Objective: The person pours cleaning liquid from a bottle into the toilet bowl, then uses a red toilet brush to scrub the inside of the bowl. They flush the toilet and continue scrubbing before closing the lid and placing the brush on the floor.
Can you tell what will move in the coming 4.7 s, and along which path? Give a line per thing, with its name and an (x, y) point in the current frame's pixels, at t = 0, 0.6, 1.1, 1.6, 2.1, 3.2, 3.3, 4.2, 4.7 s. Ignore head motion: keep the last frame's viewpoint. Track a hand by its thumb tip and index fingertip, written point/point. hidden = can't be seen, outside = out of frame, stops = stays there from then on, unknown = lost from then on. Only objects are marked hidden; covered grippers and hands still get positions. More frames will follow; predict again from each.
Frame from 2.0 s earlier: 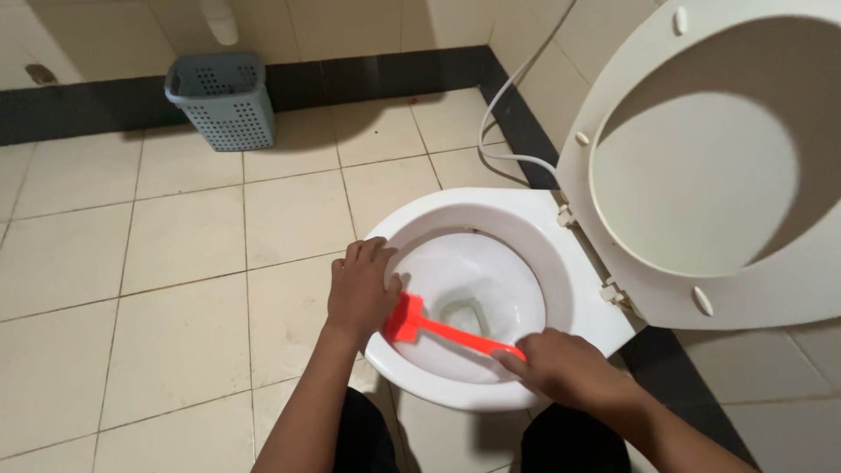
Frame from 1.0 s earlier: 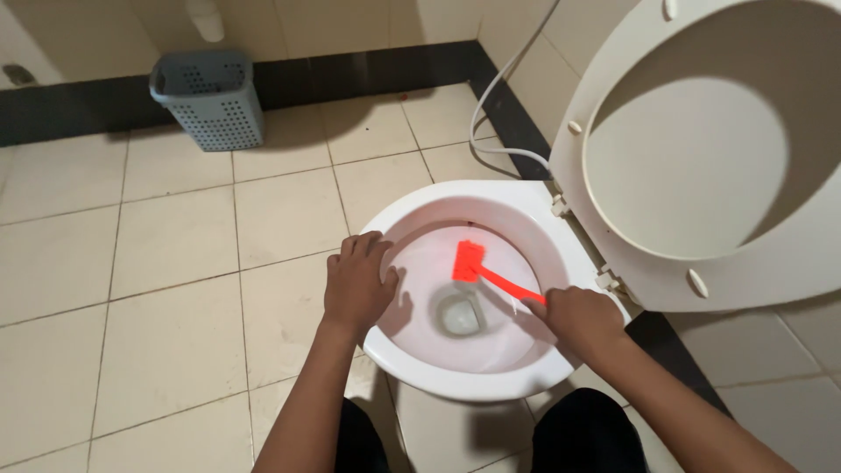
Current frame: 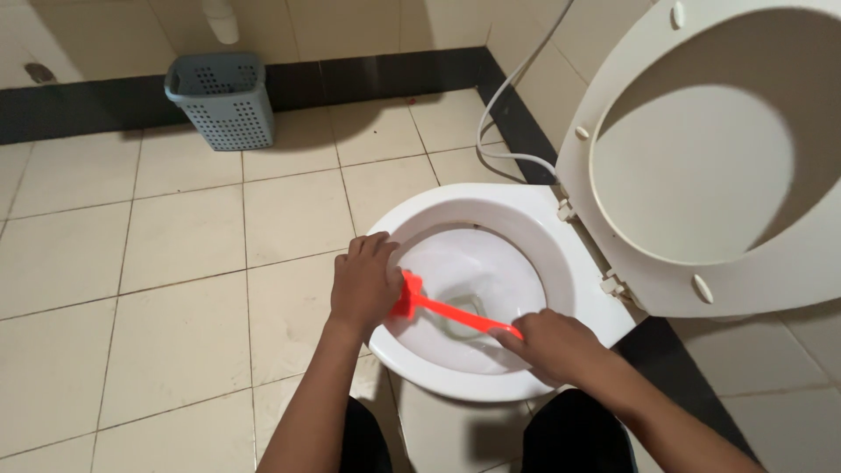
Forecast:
red toilet brush: (459, 315) (454, 300) (525, 286) (470, 288) (478, 279) (499, 347) (476, 335) (513, 339) (642, 292)
left hand: (396, 273)/(395, 246) (394, 273)/(394, 248) (399, 275)/(394, 248) (394, 276)/(391, 248) (394, 277)/(391, 249) (396, 283)/(392, 255) (398, 285)/(394, 257) (403, 281)/(396, 242) outside/(569, 333)
right hand: (495, 334)/(523, 353) (485, 323)/(516, 325) (554, 313)/(586, 322) (504, 314)/(539, 308) (519, 299)/(549, 289) (536, 350)/(568, 375) (510, 342)/(549, 372) (554, 378)/(544, 369) (820, 437)/outside

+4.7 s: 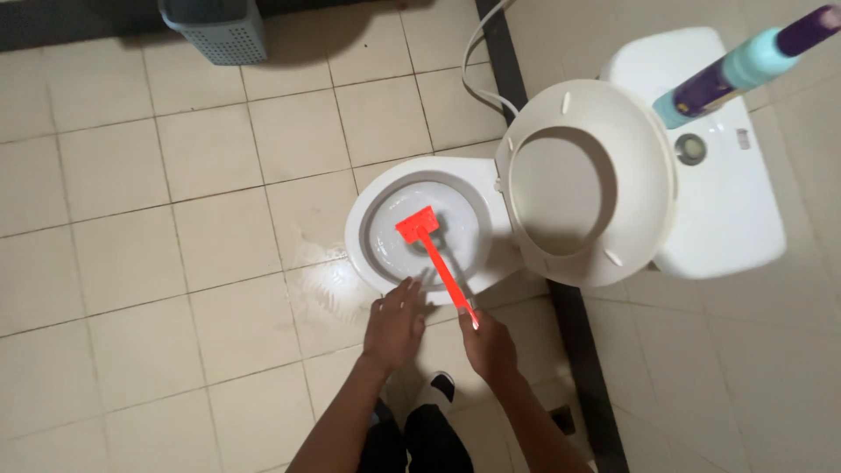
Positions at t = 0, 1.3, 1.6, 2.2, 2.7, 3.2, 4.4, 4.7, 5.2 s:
red toilet brush: (442, 267) (650, 282) (772, 270) (743, 226) (752, 217) (752, 223) (698, 229) (697, 239) (665, 244)
white toilet lid with seat: (586, 184) (586, 184) (586, 184) (586, 184) (586, 184) (586, 184) (591, 160) (596, 157) (597, 184)
left hand: (419, 320)/(415, 281) (626, 351)/(654, 299) (682, 339)/(721, 296) (655, 256)/(666, 209) (655, 224)/(659, 179) (652, 232)/(653, 184) (614, 201)/(622, 148) (612, 193)/(615, 149) (596, 213)/(595, 165)
right hand: (462, 311)/(469, 326) (657, 362)/(656, 365) (759, 344)/(751, 343) (744, 287)/(739, 280) (749, 280)/(751, 286) (752, 285)/(752, 288) (704, 291)/(699, 294) (709, 301)/(702, 307) (686, 314)/(684, 314)

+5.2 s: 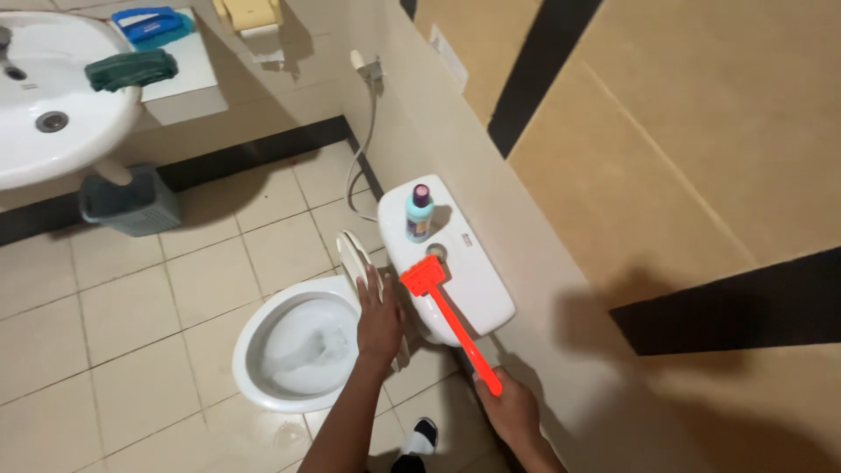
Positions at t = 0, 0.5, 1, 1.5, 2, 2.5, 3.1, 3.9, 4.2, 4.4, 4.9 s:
red toilet brush: (453, 323) (391, 348) (335, 392) (321, 398) (328, 403) (331, 404) (314, 380) (220, 400) (270, 416) (319, 461) outside
white toilet lid with seat: (368, 292) (331, 342) (300, 388) (309, 384) (310, 385) (294, 371) stops
left hand: (399, 309)/(387, 275) (327, 369)/(300, 335) (272, 429)/(236, 411) (272, 423)/(238, 414) (287, 429)/(259, 413) (293, 430)/(272, 410) (310, 410)/(301, 371) (237, 414)/(244, 387) (270, 420)/(272, 399) (308, 461)/(309, 445) outside
right hand: (477, 378)/(485, 378) (415, 402)/(429, 408) (356, 438)/(372, 440) (344, 441)/(357, 442) (353, 444)/(368, 448) (352, 442)/(364, 443) (331, 422)/(342, 425) (251, 431)/(265, 406) (293, 445)/(300, 424) outside/(351, 460) outside

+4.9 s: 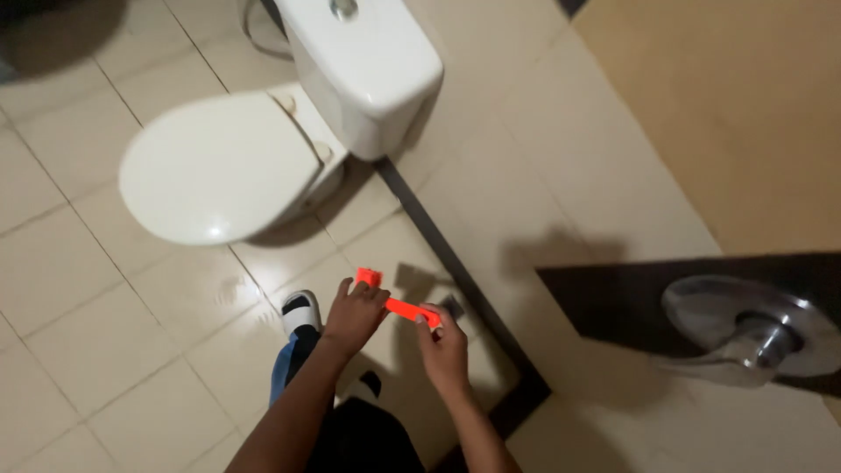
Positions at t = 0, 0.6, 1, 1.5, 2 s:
red toilet brush: (399, 307) (406, 299) (404, 259) (417, 239) (426, 240)
left hand: (385, 314)/(381, 303) (402, 306)/(398, 297) (402, 268)/(403, 260) (415, 243)/(417, 235) (425, 244)/(427, 235)
right hand: (419, 319)/(420, 308) (415, 300)/(422, 292) (408, 262)/(412, 261) (416, 240)/(418, 236) (424, 240)/(429, 237)

